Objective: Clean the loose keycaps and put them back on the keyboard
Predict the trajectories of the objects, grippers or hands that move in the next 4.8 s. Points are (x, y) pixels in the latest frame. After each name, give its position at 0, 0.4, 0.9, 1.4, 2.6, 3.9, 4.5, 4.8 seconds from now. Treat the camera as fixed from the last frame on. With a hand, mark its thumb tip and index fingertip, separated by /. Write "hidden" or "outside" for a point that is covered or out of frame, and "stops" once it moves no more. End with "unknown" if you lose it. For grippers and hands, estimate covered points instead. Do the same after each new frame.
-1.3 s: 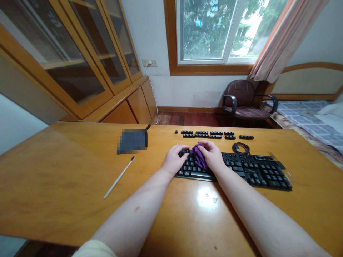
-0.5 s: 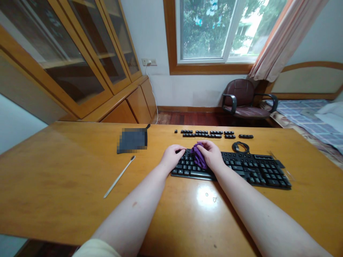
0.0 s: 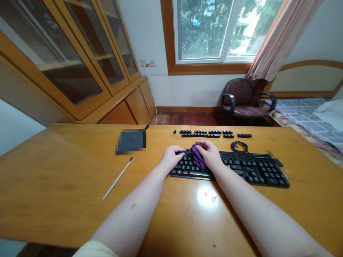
black keycap: (183, 136) (183, 136) (183, 136) (183, 136) (183, 136) (183, 136) (183, 135) (177, 131)
left hand: (184, 153)/(186, 151) (184, 153)/(186, 151) (185, 152)/(187, 153) (184, 154)/(186, 152) (184, 155)/(185, 155) (183, 135)/(183, 132) (183, 137)/(182, 136) (178, 135)/(176, 133)

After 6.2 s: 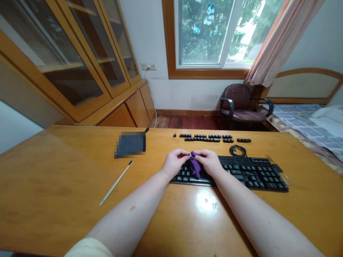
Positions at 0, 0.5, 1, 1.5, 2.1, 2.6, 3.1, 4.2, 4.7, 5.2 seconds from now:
right hand: (193, 157)/(192, 154) (193, 156)/(192, 155) (195, 152)/(195, 150) (195, 153)/(193, 151) (193, 156)/(192, 154) (194, 154)/(193, 153) (192, 159)/(195, 158) (195, 151)/(199, 154) (199, 148)/(203, 151) (199, 148)/(203, 151)

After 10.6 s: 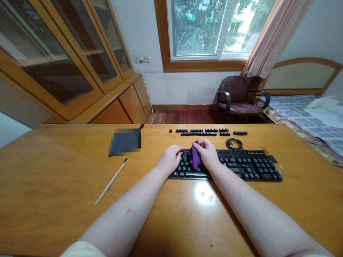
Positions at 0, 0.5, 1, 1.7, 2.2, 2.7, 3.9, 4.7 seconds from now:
purple cloth: (195, 156) (195, 156) (195, 156) (195, 157) (195, 155) hidden (188, 158) (188, 159)
black keycap: (182, 134) (182, 134) (182, 134) (182, 134) (182, 134) (182, 134) (184, 148) (184, 148)
left hand: (182, 152)/(187, 151) (182, 154)/(187, 152) (182, 154)/(187, 153) (183, 156)/(189, 154) (184, 155)/(187, 150) (178, 136)/(179, 133) (183, 152)/(183, 145) (183, 151)/(182, 147)

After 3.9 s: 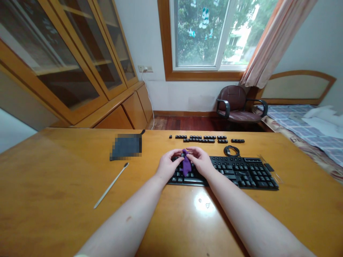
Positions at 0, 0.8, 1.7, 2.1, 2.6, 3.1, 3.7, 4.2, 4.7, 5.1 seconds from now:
right hand: (187, 155)/(187, 150) (189, 157)/(184, 150) (186, 160)/(185, 154) (187, 158)/(186, 154) (188, 156)/(187, 158) (187, 156)/(186, 156) (187, 156)/(189, 151) (186, 161)/(185, 153) (187, 159)/(185, 154) (188, 156)/(187, 156)

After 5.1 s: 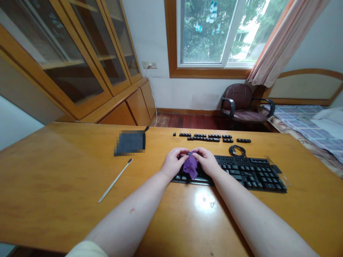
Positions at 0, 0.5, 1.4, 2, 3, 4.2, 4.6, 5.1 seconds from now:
purple cloth: (190, 165) (189, 164) (190, 164) (193, 159) stops
right hand: (193, 155)/(191, 154) (193, 153)/(191, 150) (191, 157)/(191, 153) (196, 151)/(196, 149) stops

